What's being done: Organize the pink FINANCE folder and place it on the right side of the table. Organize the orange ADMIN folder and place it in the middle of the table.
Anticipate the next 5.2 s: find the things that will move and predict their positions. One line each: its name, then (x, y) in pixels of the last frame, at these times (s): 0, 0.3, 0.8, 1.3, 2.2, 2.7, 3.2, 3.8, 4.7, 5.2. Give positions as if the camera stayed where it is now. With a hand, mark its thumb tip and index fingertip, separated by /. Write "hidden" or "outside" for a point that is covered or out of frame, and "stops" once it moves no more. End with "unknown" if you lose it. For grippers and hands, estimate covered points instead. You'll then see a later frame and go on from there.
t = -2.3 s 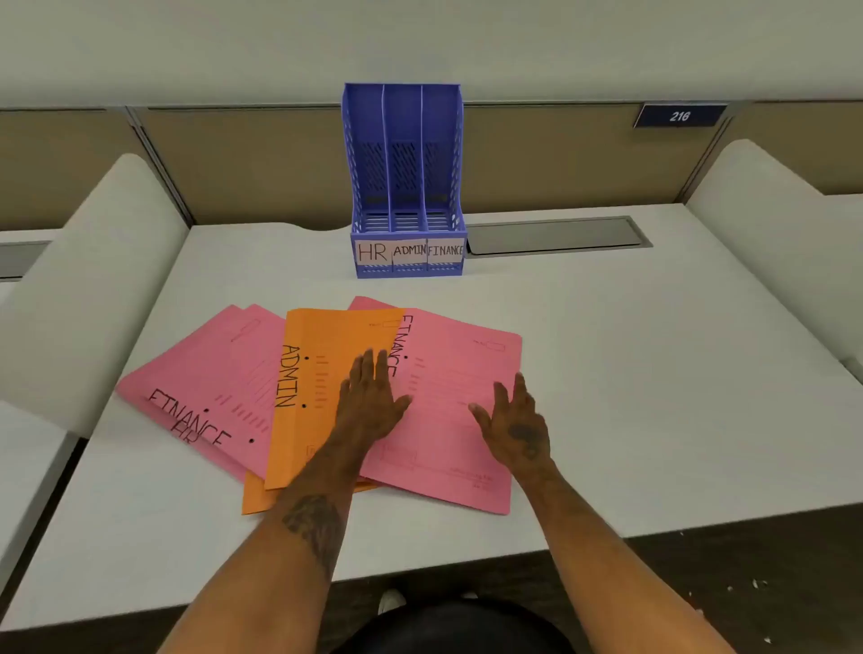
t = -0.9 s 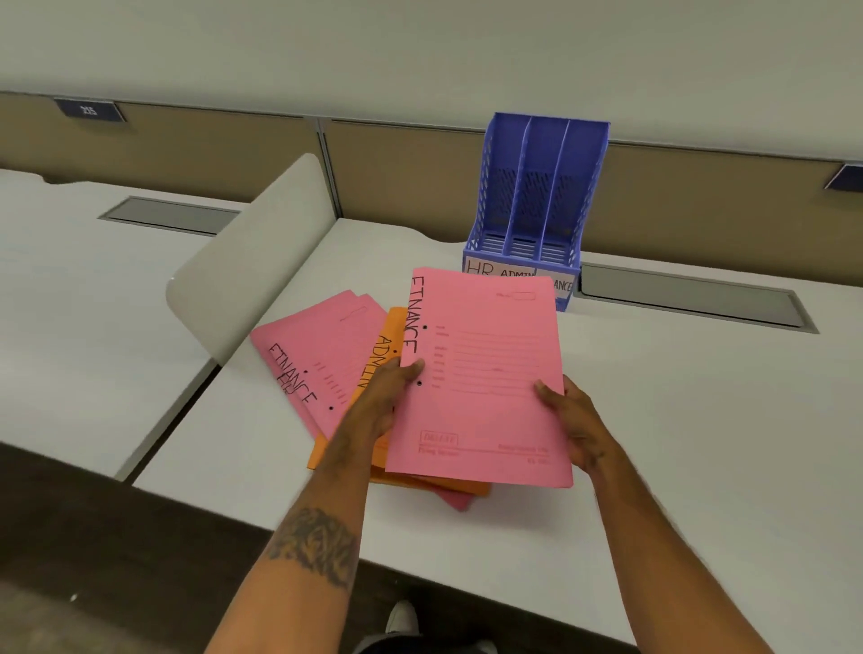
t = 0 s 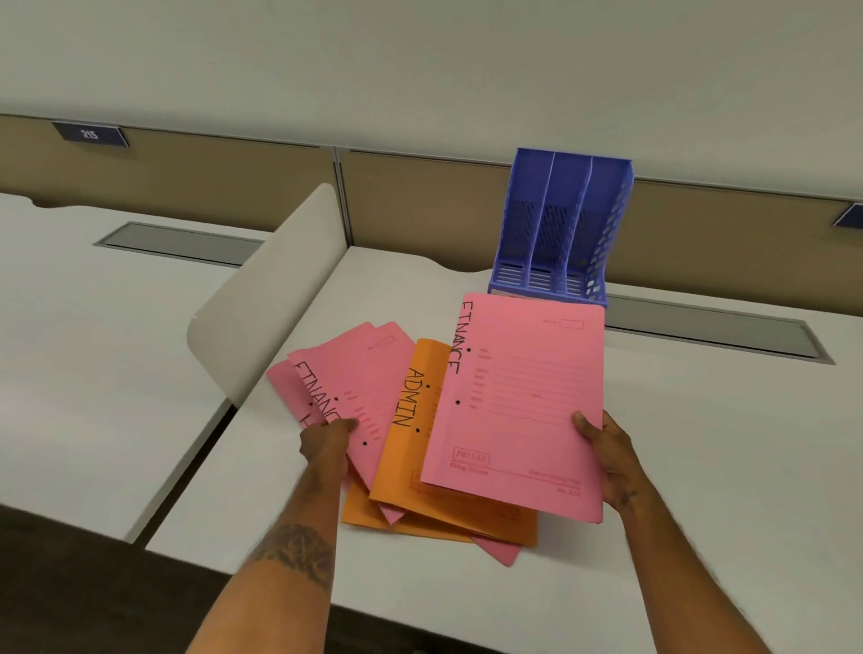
pink FINANCE folder: (520, 405) (522, 399) (541, 390) (586, 392) hidden hidden hidden hidden hidden hidden
pink FINANCE folder: (361, 395) (360, 373) (345, 290) (477, 379) (640, 435) (817, 527) (848, 530) (850, 542) (849, 518) (849, 518)
left hand: (358, 427)/(339, 428) (329, 364)/(319, 357) (292, 248)/(292, 248) (424, 335)/(434, 343) (593, 379)/(593, 367) (770, 471)/(760, 452) (821, 489)/(796, 475) (828, 503)/(795, 487) (673, 494)/(634, 433) (522, 498)/(481, 438)
right hand: (573, 413)/(570, 404) (575, 409)/(572, 401) (594, 401)/(591, 392) (586, 403)/(577, 395) (746, 461)/(716, 451) outside outside outside (814, 492)/(794, 441) (629, 490)/(640, 436)

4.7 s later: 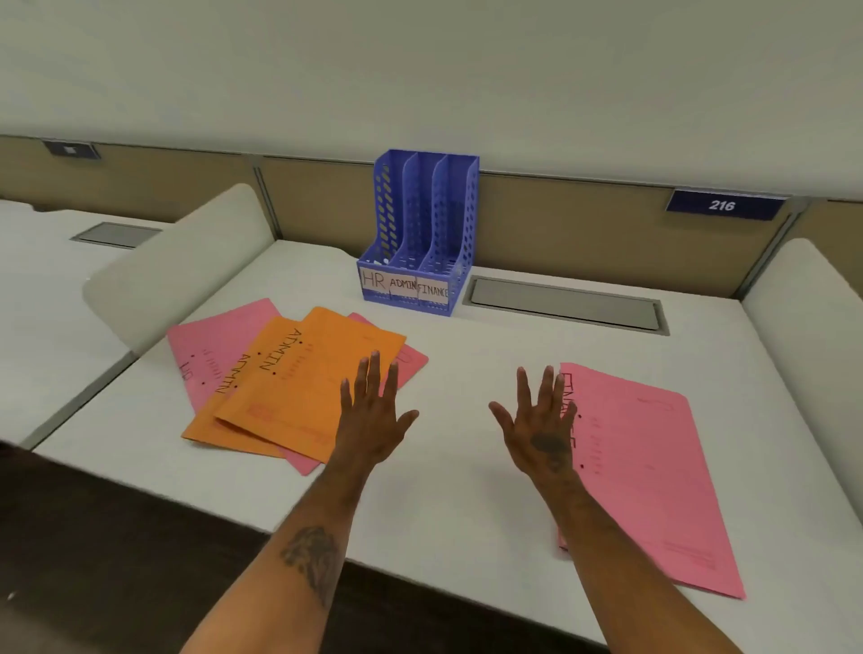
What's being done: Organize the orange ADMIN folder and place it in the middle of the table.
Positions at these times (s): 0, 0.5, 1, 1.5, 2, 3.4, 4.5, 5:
orange ADMIN folder: (307, 378) (307, 378) (307, 378) (307, 378) (319, 383) (348, 339) (344, 343) (342, 347)
orange ADMIN folder: (236, 391) (236, 391) (236, 391) (236, 391) (236, 391) (236, 391) (213, 312) (214, 266)
left hand: (417, 410)/(389, 360) (289, 405)/(263, 358) (277, 376)/(258, 342) (292, 372)/(275, 342) (296, 359)/(277, 345) (262, 308)/(272, 323) (190, 277)/(193, 282) (173, 228)/(187, 239)
right hand: (499, 399)/(526, 372) (357, 395)/(399, 365) (332, 369)/(368, 344) (332, 380)/(363, 357) (327, 385)/(362, 371) (374, 336)/(391, 330) (367, 340)/(383, 335) (362, 337)/(380, 331)

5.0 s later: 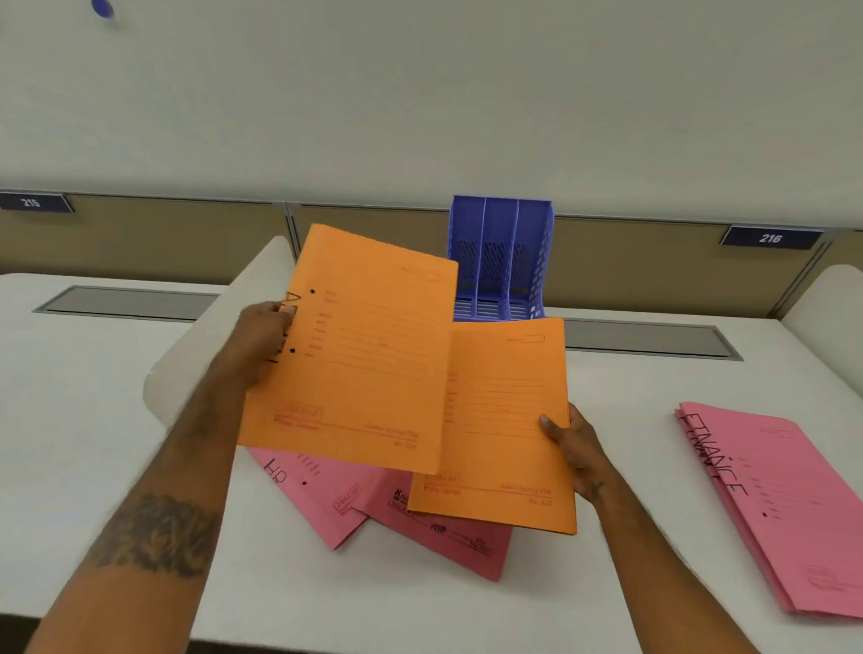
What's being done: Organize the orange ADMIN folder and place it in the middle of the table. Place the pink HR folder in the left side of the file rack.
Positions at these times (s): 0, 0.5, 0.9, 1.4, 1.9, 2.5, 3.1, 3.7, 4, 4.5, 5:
orange ADMIN folder: (502, 423) (549, 425) (566, 376) hidden hidden hidden hidden hidden hidden hidden hidden
orange ADMIN folder: (361, 351) (454, 403) (480, 423) (564, 436) (630, 471) (622, 484) (617, 476) stops
darker pink HR folder with black print: (438, 529) (438, 529) (438, 529) (438, 529) (438, 529) (438, 529) (438, 529) (438, 529) (438, 529) (449, 455) (433, 441)
left hand: (290, 308)/(304, 318) (392, 375)/(400, 373) (419, 393)/(426, 382) (512, 407)/(514, 397) (581, 449)/(572, 437) (566, 466)/(546, 455) (554, 446)/(524, 425) (461, 441)/(435, 395) (415, 450)/(395, 407) (410, 468)/(391, 425) (393, 419)/(391, 422)
right hand: (537, 412)/(543, 401) (553, 399)/(538, 395) (575, 399)/(539, 401) (623, 428)/(615, 423) (675, 456)/(673, 451) (673, 471)/(671, 463) (666, 469)/(683, 448) (549, 437)/(567, 402) (479, 457)/(506, 426) (473, 472)/(506, 466) (465, 451)/(487, 452)

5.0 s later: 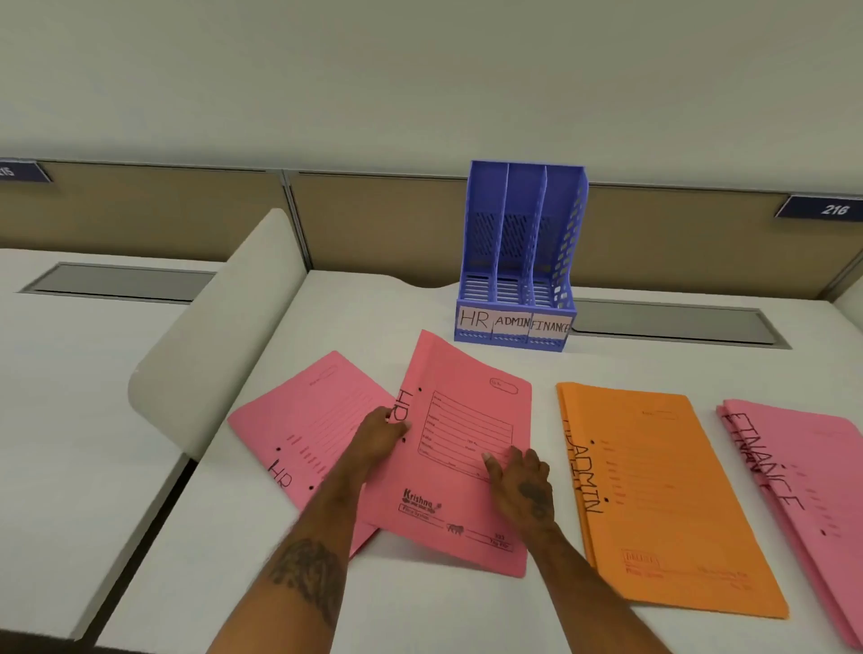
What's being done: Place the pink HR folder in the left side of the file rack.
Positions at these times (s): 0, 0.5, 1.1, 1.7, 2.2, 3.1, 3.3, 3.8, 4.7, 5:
darker pink HR folder with black print: (454, 452) (367, 433) (346, 450) (404, 450) (457, 486) (464, 489) (466, 486) (479, 427) (501, 238) (499, 200)
light pink HR folder: (310, 432) (310, 432) (372, 489) (431, 545) (455, 589) (470, 468) stops
left hand: (408, 421)/(405, 422) (306, 453)/(305, 442) (304, 484)/(295, 472) (340, 458)/(337, 432) (393, 477)/(408, 466) (419, 473)/(390, 453) (442, 474)/(413, 446) (451, 431)/(436, 397) unknown
right hand: (487, 456)/(510, 454) (413, 421)/(427, 410) (394, 423)/(410, 405) (453, 451)/(463, 445) (512, 509)/(521, 501) (519, 512)/(537, 515) (518, 512)/(532, 513) (526, 466)/(541, 460) (484, 121)/(531, 98) (501, 93)/(537, 64)

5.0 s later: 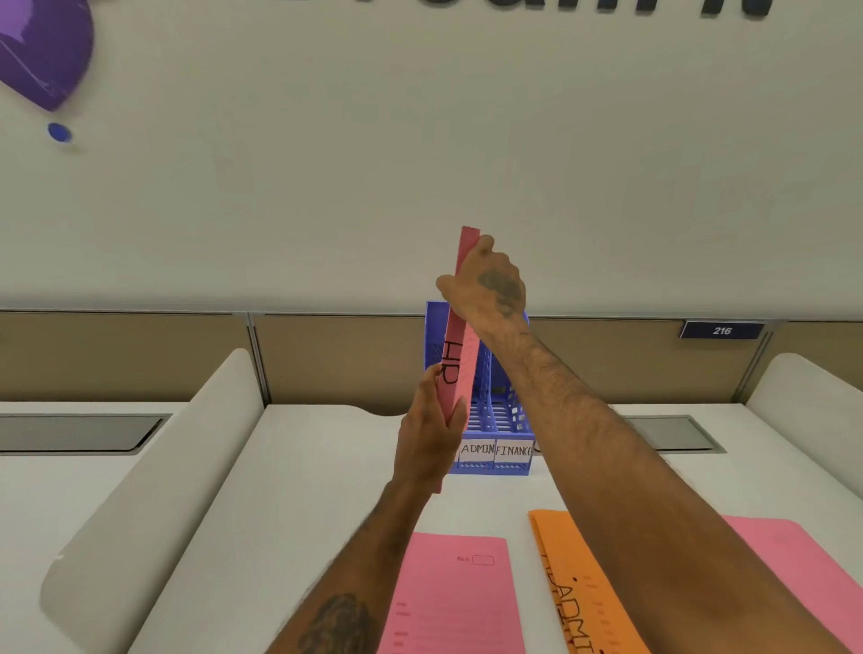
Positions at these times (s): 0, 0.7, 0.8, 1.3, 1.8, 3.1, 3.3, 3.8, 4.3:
darker pink HR folder with black print: (458, 353) (453, 317) (449, 321) (438, 337) (439, 353) (430, 360) stops
left hand: (464, 398)/(440, 367) (449, 470)/(427, 416) (448, 476)/(427, 421) (441, 479)/(427, 427) (441, 478)/(427, 426) (424, 487)/(405, 431) (429, 519)/(408, 460) (420, 630)/(392, 558) outside/(366, 612)
right hand: (453, 274)/(479, 253) (451, 271)/(474, 252) (446, 280)/(470, 262) (432, 320)/(455, 304) (433, 344)/(455, 325) (457, 457)/(488, 414) (473, 493)/(503, 449) (478, 612)/(505, 552) outside/(498, 618)

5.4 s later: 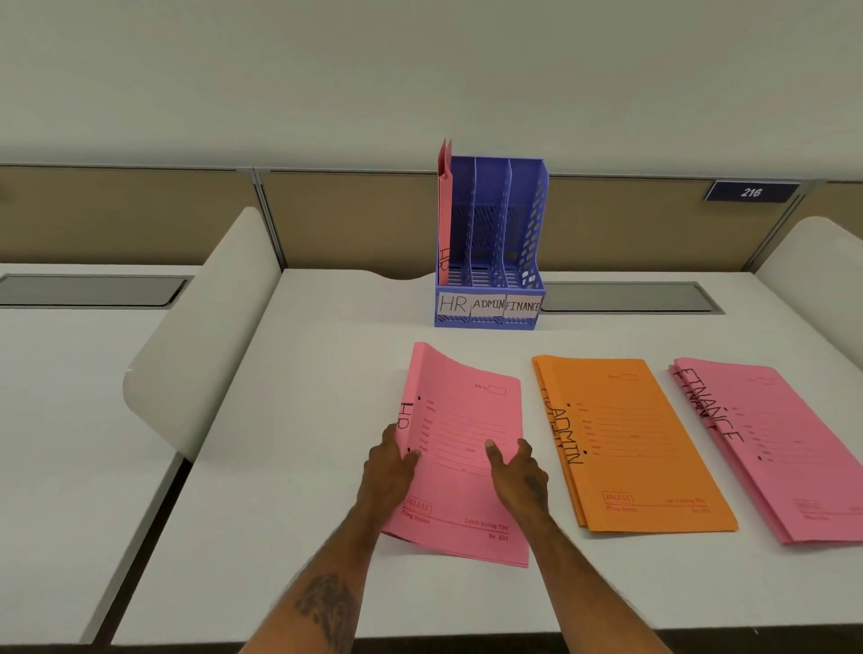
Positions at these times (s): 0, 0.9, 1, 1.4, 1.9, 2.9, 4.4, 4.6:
light pink HR folder: (458, 452) (502, 286) (506, 274) (493, 238) (476, 181) (458, 215) (471, 216) (471, 216)
left hand: (417, 447)/(407, 431) (500, 323)/(488, 293) (506, 317)/(494, 283) (499, 241)/(470, 210) (460, 216)/(445, 154) (442, 213)/(437, 170) (446, 301)/(426, 255) (458, 317)/(437, 269)
right hand: (489, 443)/(522, 442) (513, 208)/(529, 213) (520, 197)/(530, 207) (507, 129)/(524, 133) (489, 96)/(511, 87) (452, 196)/(472, 187) (472, 297)/(496, 273) (487, 316)/(511, 286)

